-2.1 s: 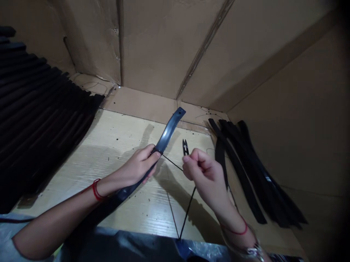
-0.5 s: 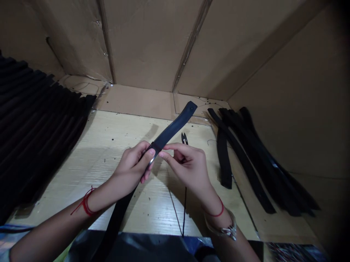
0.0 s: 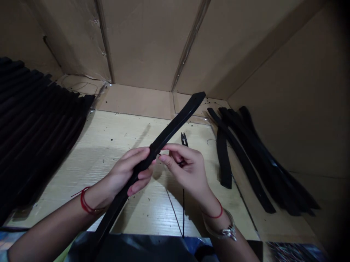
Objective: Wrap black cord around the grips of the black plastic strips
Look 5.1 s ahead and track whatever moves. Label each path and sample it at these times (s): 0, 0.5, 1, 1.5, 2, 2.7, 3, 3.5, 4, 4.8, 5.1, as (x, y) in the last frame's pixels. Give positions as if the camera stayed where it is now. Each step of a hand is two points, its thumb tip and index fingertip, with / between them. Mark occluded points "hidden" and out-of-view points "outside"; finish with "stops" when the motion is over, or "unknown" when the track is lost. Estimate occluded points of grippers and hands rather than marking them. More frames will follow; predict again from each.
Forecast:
curved black plastic strip: (145, 162) (140, 169) (147, 173) (147, 166) (143, 165) (145, 167) (144, 168) (142, 170) stops
black cord: (184, 198) (182, 207) (185, 205) (184, 193) (159, 204) (161, 205) (162, 207) (163, 211) (162, 207) (164, 212) (163, 211)
left hand: (153, 146)/(153, 162) (153, 152)/(140, 173) (154, 151)/(152, 187) (156, 147)/(157, 164) (151, 144)/(150, 158) (151, 148)/(148, 163) (149, 146)/(147, 163) (147, 146)/(147, 162) (147, 146)/(145, 162) stops
right hand: (158, 154)/(158, 153) (155, 160)/(158, 164) (156, 159)/(164, 170) (160, 153)/(172, 150) (145, 164)/(145, 163) (149, 161)/(149, 168) (149, 161)/(150, 165) (145, 162)/(148, 165) (149, 158)/(149, 166) (145, 161)/(143, 164) (146, 159)/(145, 165)

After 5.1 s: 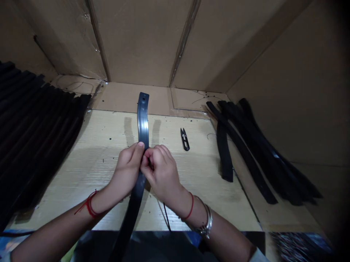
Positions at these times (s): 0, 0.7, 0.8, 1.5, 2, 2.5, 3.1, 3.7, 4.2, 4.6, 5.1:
curved black plastic strip: (141, 167) (145, 165) (144, 164) (141, 163) (140, 164) (141, 162) (144, 163) (149, 165) (150, 163) (146, 156) (148, 162)
black cord: (165, 207) (168, 214) (168, 211) (159, 203) (159, 202) (157, 191) (169, 190) (173, 190) (171, 191) (172, 190) (169, 190)
left hand: (145, 143)/(144, 158) (147, 142)/(146, 156) (148, 143)/(147, 156) (144, 139)/(144, 154) (144, 138)/(143, 153) (147, 140)/(147, 155) (148, 140)/(149, 139) (159, 147)/(160, 160) (153, 142)/(157, 172) (157, 149)/(156, 158) (156, 148)/(158, 163)
right hand: (146, 156)/(144, 162) (143, 157)/(144, 159) (145, 157)/(145, 160) (150, 156)/(150, 163) (147, 157)/(146, 166) (149, 150)/(146, 150) (151, 151)/(151, 157) (162, 144)/(161, 143) (161, 147)/(158, 158) (158, 145)/(161, 160) (160, 149)/(153, 150)

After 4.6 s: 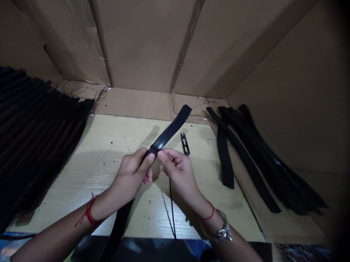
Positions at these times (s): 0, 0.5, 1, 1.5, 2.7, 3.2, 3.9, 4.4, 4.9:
curved black plastic strip: (146, 160) (147, 167) (147, 164) (148, 170) (147, 164) (148, 169) (149, 169) (150, 176) (149, 167)
left hand: (157, 154)/(156, 162) (156, 153)/(157, 168) (160, 158)/(157, 160) (157, 152)/(158, 159) (156, 159)/(152, 162) (156, 151)/(153, 162) (157, 153)/(163, 170) (155, 157)/(160, 193) (163, 164)/(158, 163)
right hand: (157, 150)/(160, 165) (159, 154)/(153, 154) (158, 151)/(157, 158) (161, 151)/(159, 155) (160, 149)/(161, 153) (164, 151)/(164, 151) (162, 151)/(165, 152) (166, 160)/(158, 153) (160, 152)/(159, 155)

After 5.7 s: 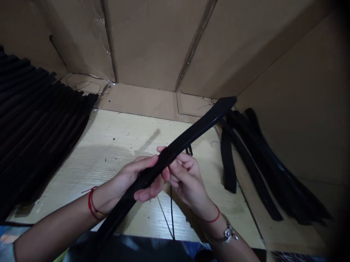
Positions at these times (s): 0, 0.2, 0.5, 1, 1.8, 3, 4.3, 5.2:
curved black plastic strip: (153, 172) (151, 172) (150, 164) (151, 172) (150, 168) (154, 162) (154, 176) (150, 168)
left hand: (158, 153)/(168, 175) (165, 154)/(167, 168) (166, 159)/(163, 163) (163, 152)/(166, 165) (163, 157)/(157, 161) (164, 154)/(159, 166) (160, 154)/(164, 183) (159, 150)/(157, 164)
right hand: (169, 159)/(159, 149) (166, 152)/(163, 151) (161, 151)/(164, 156) (169, 151)/(167, 151) (161, 152)/(167, 161) (162, 154)/(159, 152) (166, 162)/(155, 152) (166, 155)/(161, 151)

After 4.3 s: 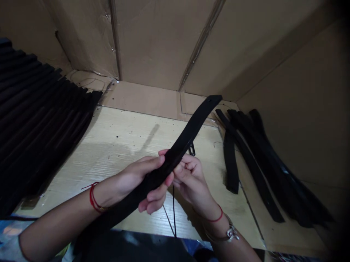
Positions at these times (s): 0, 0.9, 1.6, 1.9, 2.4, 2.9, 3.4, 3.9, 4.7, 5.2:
curved black plastic strip: (160, 175) (156, 167) (163, 159) (156, 172) (157, 176) (158, 166) (155, 168) (167, 163) (163, 173) (163, 165)
black cord: (174, 202) (172, 198) (175, 198) (176, 198) (174, 202) (174, 198) (173, 196) (181, 198) stops
left hand: (165, 153)/(170, 182) (164, 149)/(163, 162) (176, 166)/(167, 170) (174, 160)/(169, 173) (167, 156)/(171, 184) (168, 163)/(159, 165) (162, 149)/(158, 164) (172, 157)/(173, 170) (171, 156)/(174, 177) (177, 172)/(172, 173)
right hand: (173, 161)/(161, 151) (172, 154)/(166, 150) (172, 154)/(168, 150) (172, 153)/(173, 156) (175, 158)/(161, 153) (167, 153)/(168, 160) (166, 151)/(169, 158) (176, 154)/(170, 150) (177, 153)/(170, 154) (179, 153)/(169, 150)

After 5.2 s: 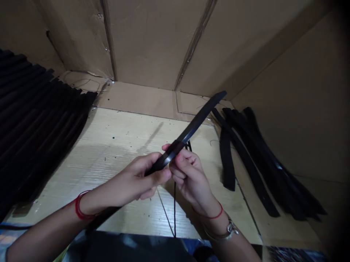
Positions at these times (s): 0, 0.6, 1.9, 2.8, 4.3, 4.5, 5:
curved black plastic strip: (159, 165) (158, 166) (161, 177) (157, 175) (158, 174) (159, 168) (160, 167)
left hand: (173, 172)/(168, 172) (161, 153)/(168, 171) (163, 159)/(170, 196) (160, 152)/(152, 192) (168, 191)/(159, 193) (176, 180)/(162, 177) (163, 159)/(169, 180)
right hand: (174, 152)/(165, 150) (175, 151)/(163, 145) (183, 158)/(170, 151) (172, 162)/(166, 174) (170, 166)/(158, 158) (172, 159)/(163, 156) (171, 154)/(167, 160)

